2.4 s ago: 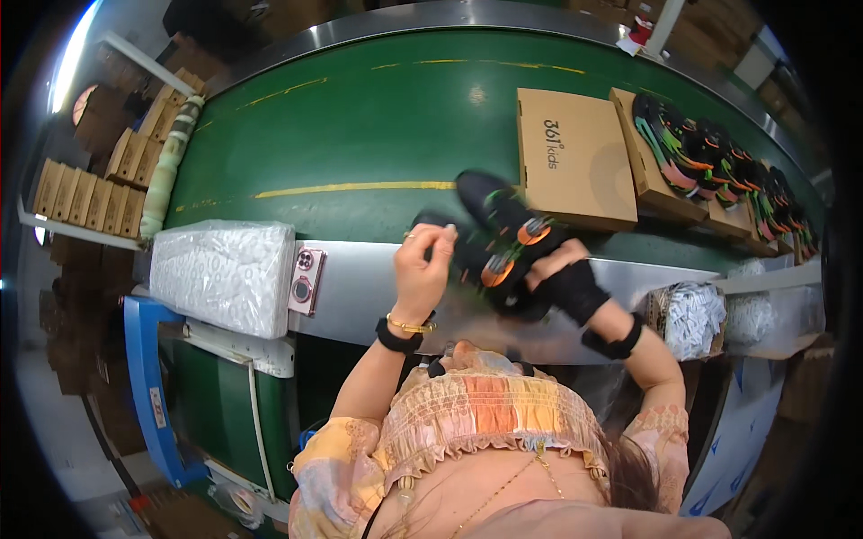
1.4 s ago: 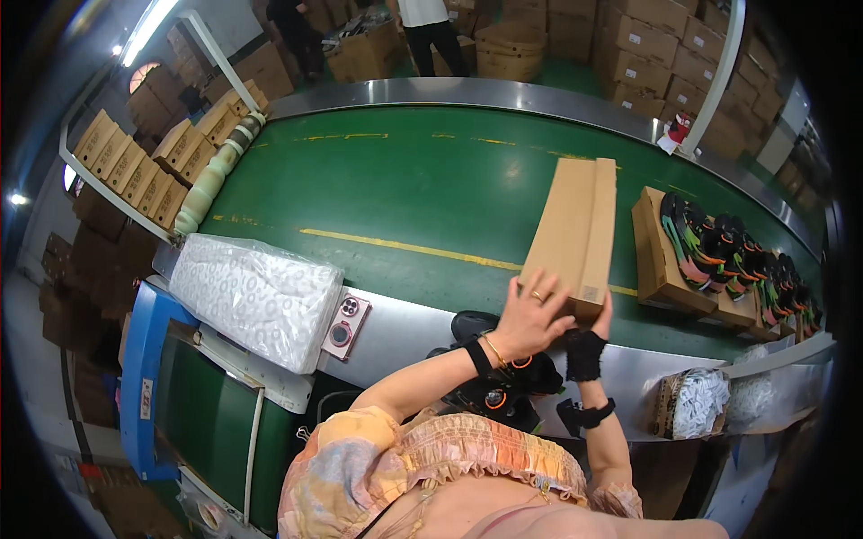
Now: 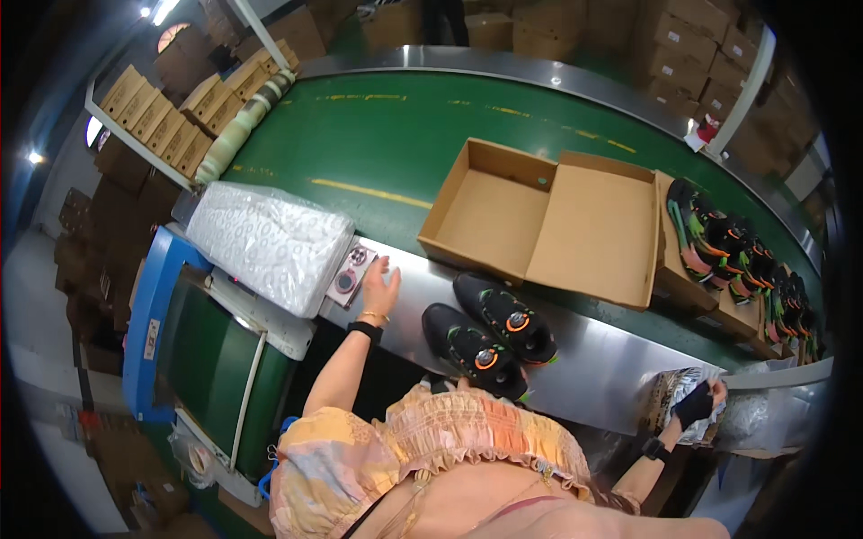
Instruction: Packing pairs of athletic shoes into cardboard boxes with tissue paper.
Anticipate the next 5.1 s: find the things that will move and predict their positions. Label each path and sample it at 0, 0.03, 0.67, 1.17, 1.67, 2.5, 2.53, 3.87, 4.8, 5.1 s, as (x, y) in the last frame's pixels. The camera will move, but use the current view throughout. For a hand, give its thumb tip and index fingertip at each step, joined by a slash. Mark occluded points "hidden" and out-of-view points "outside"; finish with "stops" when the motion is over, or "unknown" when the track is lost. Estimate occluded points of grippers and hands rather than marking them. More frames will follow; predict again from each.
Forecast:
brown cardboard shoe box: (539, 222) (539, 222) (539, 222) (545, 222) (547, 223) (527, 203) stops
black sneaker with orange and green trim: (473, 352) (473, 352) (473, 352) (473, 352) (473, 352) (473, 352) (473, 352) (478, 346) (470, 247) hidden
patterned white tissue sheet: hidden hidden hidden hidden (272, 239) (393, 160) (402, 167) (561, 226) (533, 178) (544, 206)
small white desiccant packet: (711, 367) (711, 367) (581, 308) (460, 259) hidden hidden hidden hidden hidden hidden
left hand: (396, 271)/(387, 259) (386, 270)/(378, 260) (327, 261)/(311, 247) (321, 260)/(315, 260) (313, 271)/(307, 270) (486, 164)/(487, 156) (504, 171)/(502, 157) (427, 207)/(430, 208) (483, 208)/(484, 200) (486, 256)/(485, 231)
right hand: (712, 379)/(714, 378) (715, 372)/(715, 372) (505, 230)/(507, 228) (461, 257)/(470, 265) (453, 257)/(461, 265) (484, 218)/(501, 196) (502, 211)/(519, 196) (502, 389)/(508, 392) (494, 237)/(501, 221) (537, 276)/(550, 261)

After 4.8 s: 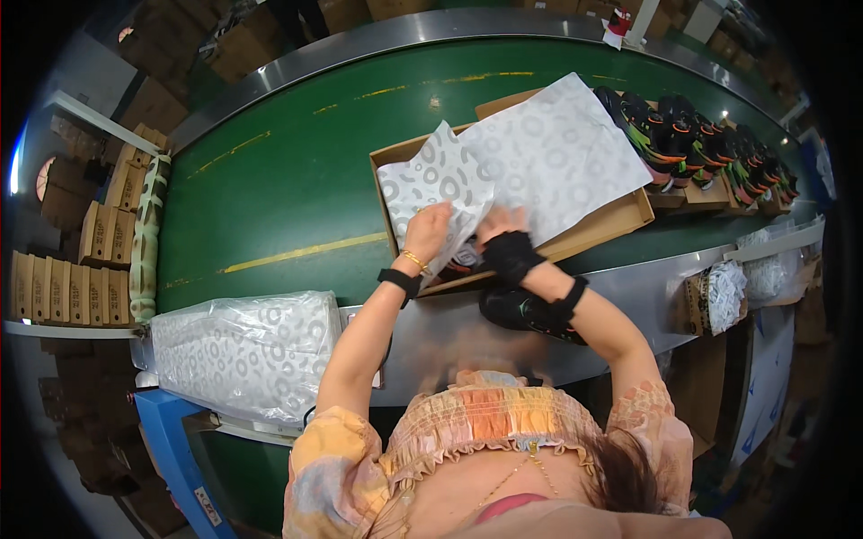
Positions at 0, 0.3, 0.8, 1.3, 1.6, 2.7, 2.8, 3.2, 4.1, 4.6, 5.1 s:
brown cardboard shoe box: (519, 189) (519, 189) (519, 189) (519, 189) (519, 189) (519, 189) (519, 189) (496, 186) (527, 262) (490, 245) (254, 454)
black sneaker with orange and green trim: (529, 313) (529, 313) (548, 314) (509, 338) (451, 307) hidden hidden hidden hidden hidden hidden
black sneaker with orange and green trim: (670, 135) (670, 135) (670, 135) (670, 135) (670, 135) (670, 135) (670, 135) (670, 135) (670, 135) (670, 135) (616, 131)
black sneaker with orange and green trim: (643, 139) (643, 139) (643, 139) (643, 139) (643, 139) (643, 139) (643, 139) (643, 139) (643, 139) (643, 139) (588, 138)
patterned white tissue sheet: (519, 168) (531, 187) (476, 202) (476, 202) (452, 205) (441, 210) (441, 209) (433, 207) hidden hidden hidden
left hand: (467, 217)/(459, 204) (482, 257)/(467, 230) (528, 338)/(526, 288) (501, 353)/(498, 319) (443, 343)/(414, 317) (378, 213)/(375, 212) (380, 229)/(367, 230) (390, 252)/(384, 263) (447, 216)/(438, 214) (419, 268)/(434, 262) (278, 492)/(286, 463)
right hand: (488, 239)/(487, 219) (554, 265)/(559, 243) (556, 325)/(568, 280) (517, 300)/(512, 274) (508, 241)/(488, 214) (435, 266)/(429, 240) (432, 277)/(425, 253) (547, 243)/(545, 236) (580, 315)/(573, 309) (582, 274)/(574, 261) (617, 168)/(623, 150)

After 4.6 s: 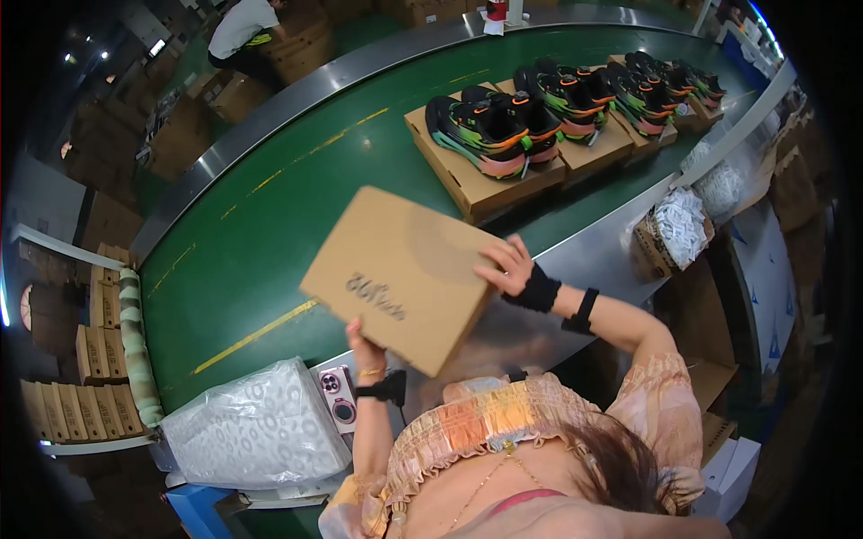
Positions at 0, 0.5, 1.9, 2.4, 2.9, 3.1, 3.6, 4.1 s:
brown cardboard shoe box: (402, 278) (263, 513) hidden hidden hidden hidden hidden hidden
brown cardboard shoe box: (479, 168) (479, 168) (414, 208) (461, 197) (456, 195) (456, 195) (457, 203) (452, 203)
black sneaker with orange and green trim: (515, 121) (513, 114) (483, 370) stops
black sneaker with orange and green trim: (476, 136) (476, 136) (464, 325) stops
small white desiccant packet: hidden hidden hidden hidden (645, 171) (502, 174) (394, 263) (394, 263)
left hand: (353, 319)/(368, 308) outside/(308, 521) (452, 283)/(444, 279) (442, 294)/(432, 290) (335, 358)/(334, 353) (299, 394)/(301, 392) (309, 413)/(280, 421) (250, 434)/(254, 439)
right hand: (499, 270)/(483, 262) (500, 156)/(503, 136) (512, 224)/(510, 184) (666, 222)/(675, 211) (653, 175)/(649, 175) (518, 171)/(526, 178) (440, 286)/(445, 284) (433, 283)/(432, 281)

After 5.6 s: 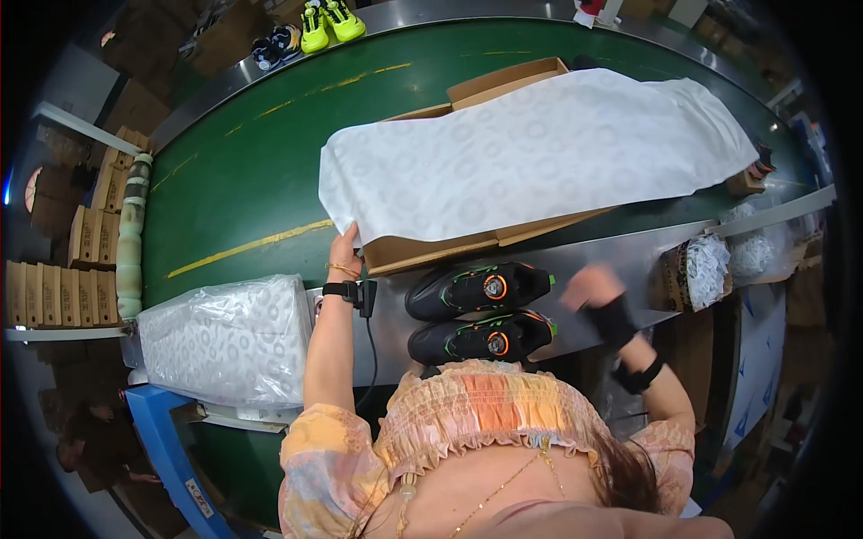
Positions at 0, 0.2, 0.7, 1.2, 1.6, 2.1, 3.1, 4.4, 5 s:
brown cardboard shoe box: (472, 222) (472, 222) (472, 222) (472, 222) (472, 222) (472, 222) (472, 222) (357, 181) (214, 387)
black sneaker with orange and green trim: (481, 338) (474, 340) (501, 143) (413, 186) hidden hidden hidden hidden hidden
black sneaker with orange and green trim: (479, 290) (479, 290) (479, 290) (479, 290) (479, 290) (479, 290) (381, 189) hidden hidden
patterned white tissue sheet: (533, 155) (517, 158) (452, 155) (467, 148) (453, 157) (449, 163) (452, 164) hidden hidden
left hand: (352, 223)/(356, 220) (352, 227)/(351, 222) (338, 232)/(338, 226) (315, 233)/(311, 231) (396, 220)/(391, 213) (427, 243)/(415, 239) (378, 186)/(383, 190) (332, 222)/(352, 219) (231, 448)/(236, 422)
right hand: (587, 292)/(589, 284) (523, 345)/(525, 336) (539, 177)/(537, 198) (425, 202)/(438, 208) (400, 226)/(403, 215) (534, 258)/(541, 250) (462, 293)/(462, 276) (445, 227)/(429, 206) (527, 149)/(527, 144)

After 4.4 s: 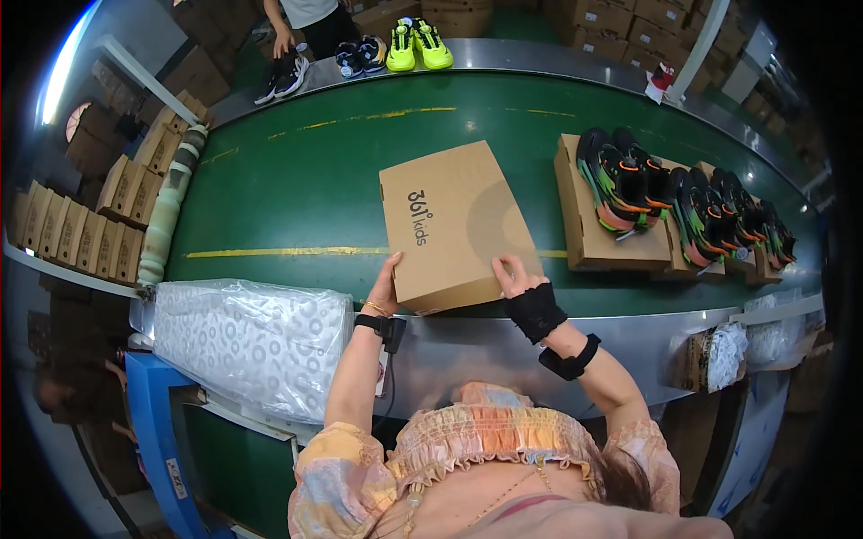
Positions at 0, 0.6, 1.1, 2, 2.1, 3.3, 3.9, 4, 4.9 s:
brown cardboard shoe box: (456, 226) (242, 392) (214, 499) (214, 499) (214, 499) hidden hidden hidden hidden
brown cardboard shoe box: (610, 218) (610, 218) (610, 218) (606, 202) (603, 203) (560, 231) (551, 225) (551, 225) (533, 226)
black sneaker with orange and green trim: (645, 172) (645, 172) (627, 173) (527, 388) stops
black sneaker with orange and green trim: (611, 182) (611, 182) (611, 182) (533, 347) (531, 347) (511, 340) stops
small white desiccant packet: hidden hidden hidden hidden hidden (567, 248) (470, 229) (470, 229) hidden
left hand: (398, 253)/(416, 254) (237, 452)/(246, 426) (248, 454)/(264, 439) (526, 341)/(511, 325) (527, 340)/(512, 325) (427, 295)/(417, 286) (309, 347)/(287, 342) (308, 345)/(287, 340) (491, 240)/(492, 223)
right hand: (512, 284)/(502, 261) (602, 226)/(603, 221) (613, 182)/(618, 175) (570, 259)/(574, 236) (573, 255)/(575, 227) (557, 257)/(578, 219) (510, 312)/(502, 298) (510, 311)/(502, 298) (495, 308)/(492, 280)

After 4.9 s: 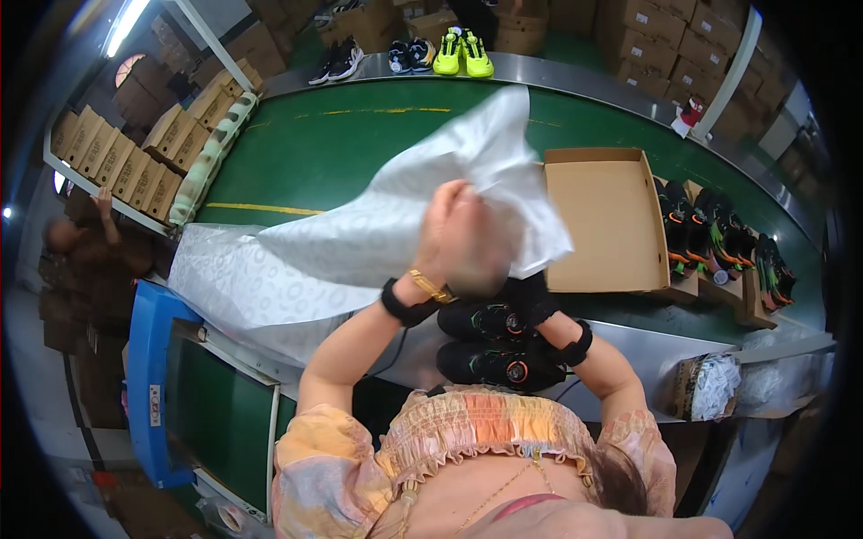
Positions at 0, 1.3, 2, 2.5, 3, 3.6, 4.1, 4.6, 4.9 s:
black sneaker with orange and green trim: (500, 365) (500, 365) (492, 367) (474, 243) (452, 249) hidden hidden hidden hidden
black sneaker with orange and green trim: (488, 321) (488, 321) (488, 321) (488, 321) (488, 321) (488, 321) (500, 309) (466, 313) (398, 215)
patterned white tissue sheet: (411, 222) (542, 217) (521, 205) (508, 194) (485, 185) (473, 204) (482, 205) stops
left hand: (470, 196)/(476, 187) (396, 228)/(389, 230) (415, 234)/(410, 227) (407, 225)/(395, 222) (426, 187)/(425, 190) (477, 253)/(467, 248) (494, 331)/(490, 287) (443, 336)/(431, 304) (386, 213)/(392, 216)
right hand: (476, 270)/(478, 248) (595, 283)/(597, 247) (535, 376)/(533, 359) (519, 241)/(521, 242) (454, 218)/(454, 221) (591, 248)/(590, 239) (529, 329)/(516, 286) (513, 297)/(522, 248) (502, 318)/(505, 289)

